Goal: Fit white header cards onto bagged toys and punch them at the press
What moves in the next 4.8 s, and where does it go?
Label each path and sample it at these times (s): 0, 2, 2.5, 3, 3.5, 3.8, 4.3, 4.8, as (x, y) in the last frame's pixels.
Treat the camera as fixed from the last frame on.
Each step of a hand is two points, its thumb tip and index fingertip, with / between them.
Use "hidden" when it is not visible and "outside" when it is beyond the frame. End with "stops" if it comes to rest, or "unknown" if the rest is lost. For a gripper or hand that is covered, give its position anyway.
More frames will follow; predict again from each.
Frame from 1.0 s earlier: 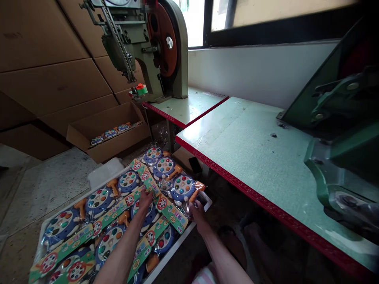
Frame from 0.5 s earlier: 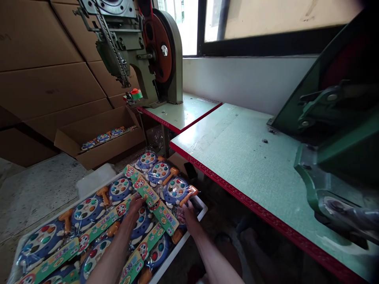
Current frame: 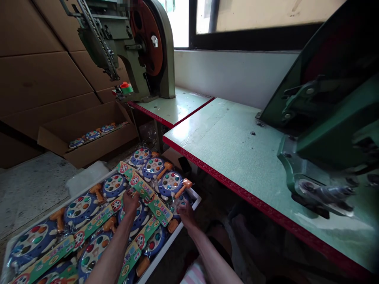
bagged blue toy with colorful header card: (169, 185) (186, 225) stops
left hand: (142, 191)/(136, 188) outside/(289, 283) outside outside outside outside outside outside

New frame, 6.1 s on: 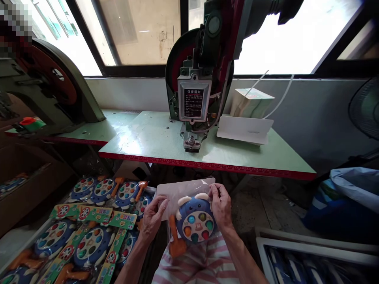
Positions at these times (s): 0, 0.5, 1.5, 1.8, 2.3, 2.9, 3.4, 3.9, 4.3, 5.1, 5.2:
white header card with printed front: (185, 193) (183, 193) (177, 186) (174, 184) (174, 195) (172, 188) (172, 177) (174, 175) (173, 171) (174, 173) (174, 174)
bagged blue toy with orange hammer: (194, 221) (194, 221) (183, 217) (183, 217) (183, 217) (181, 221) (182, 220) stops
left hand: (167, 201)/(169, 202) (165, 201)/(167, 204) (156, 195)/(160, 199) (155, 194)/(160, 196) (172, 228)/(169, 211) (148, 192)/(156, 192) (151, 189)/(147, 174) (149, 186)/(152, 182) (149, 184)/(150, 180) stops
right hand: (213, 185)/(210, 189) (213, 185)/(210, 189) (204, 179)/(200, 186) (201, 177)/(199, 186) (198, 176)/(196, 184) (199, 178)/(194, 183) (201, 177)/(198, 182) (202, 177)/(201, 177) (202, 174)/(203, 178) (203, 176)/(203, 166) (204, 177)/(202, 165)

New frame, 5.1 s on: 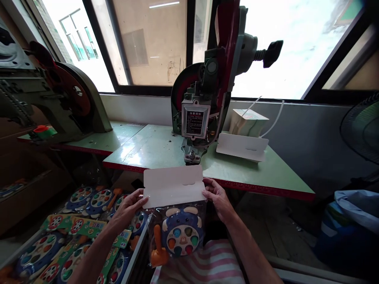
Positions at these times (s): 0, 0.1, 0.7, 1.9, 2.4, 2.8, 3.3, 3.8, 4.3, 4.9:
white header card with printed front: (174, 186) (174, 187) (174, 195) (176, 192) (198, 168) (206, 151) (207, 150) (191, 147) (189, 148) (185, 148)
bagged blue toy with orange hammer: (180, 234) (180, 234) (180, 234) (180, 233) (197, 190) (205, 183) (207, 181) (192, 179) (191, 180) (187, 179)
left hand: (148, 198)/(151, 190) (148, 198)/(150, 189) (149, 200)/(153, 200) (152, 199)/(152, 197) (177, 169)/(173, 168) (188, 148)/(182, 148) (188, 147)/(182, 147) (173, 147)/(167, 148) (171, 147)/(165, 148) (176, 149)/(177, 153)
right hand: (202, 190)/(202, 180) (203, 191)/(201, 179) (203, 193)/(200, 192) (202, 192)/(207, 191) (224, 170)/(231, 170) (228, 153)/(235, 154) (228, 151)/(235, 152) (212, 148)/(218, 149) (210, 148)/(216, 148) (208, 149)/(208, 151)

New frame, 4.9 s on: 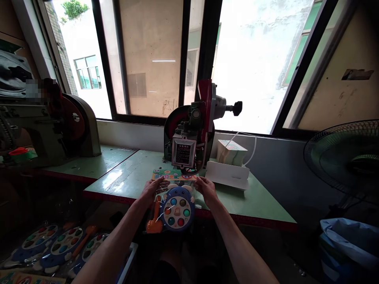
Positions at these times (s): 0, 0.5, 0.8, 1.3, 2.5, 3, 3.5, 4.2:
white header card with printed front: (175, 176) (161, 175) (160, 176) (161, 248) outside outside outside outside
bagged blue toy with orange hammer: (175, 210) (160, 211) (161, 212) outside outside outside outside outside
left hand: (166, 177)/(167, 181) (153, 179)/(152, 184) (152, 180)/(151, 184) (147, 267)/(152, 269) outside outside outside outside
right hand: (196, 178)/(197, 180) (181, 185)/(180, 192) (181, 184)/(180, 191) (182, 240)/(186, 254) outside outside outside outside

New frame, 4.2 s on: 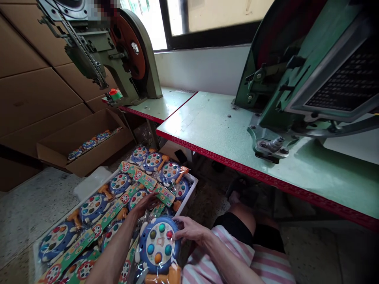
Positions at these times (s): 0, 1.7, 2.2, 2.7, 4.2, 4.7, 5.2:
white header card with printed front: (127, 264) (156, 191) stops
bagged blue toy with orange hammer: (159, 245) (177, 198) (177, 199) (180, 198) stops
white header card with printed front: (354, 146) (354, 146) (354, 146) (354, 146) (368, 142) (349, 195) (278, 232)
left hand: (156, 197)/(157, 195) (157, 198)/(154, 197) (156, 209)/(152, 207) (160, 217)/(156, 214) unknown
right hand: (173, 241)/(169, 223) (184, 200)/(188, 198) (186, 204)/(188, 200) (192, 200)/(191, 193) outside outside unknown

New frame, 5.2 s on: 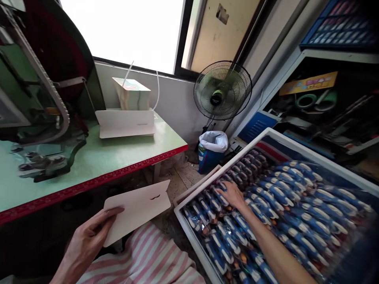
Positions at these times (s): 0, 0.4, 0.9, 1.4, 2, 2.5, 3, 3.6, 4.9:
white header card with printed front: (137, 211) (143, 215) (165, 208) (135, 204) (75, 232) (41, 248) (21, 242) (33, 230) (25, 231)
bagged blue toy with orange hammer: (224, 194) (224, 195) (210, 194) (132, 226) (89, 270) outside outside outside outside
left hand: (116, 218)/(121, 212) (122, 221)/(127, 216) (164, 232)/(160, 207) (105, 225)/(113, 219) (8, 280)/(41, 263) outside outside outside outside
right hand: (220, 187)/(221, 183) (225, 184)/(225, 184) (217, 176)/(217, 180) (158, 179)/(159, 171) (116, 197)/(113, 202) (92, 206)/(94, 214) (83, 209)/(83, 216) (83, 207)/(91, 209) (82, 206)/(89, 186)

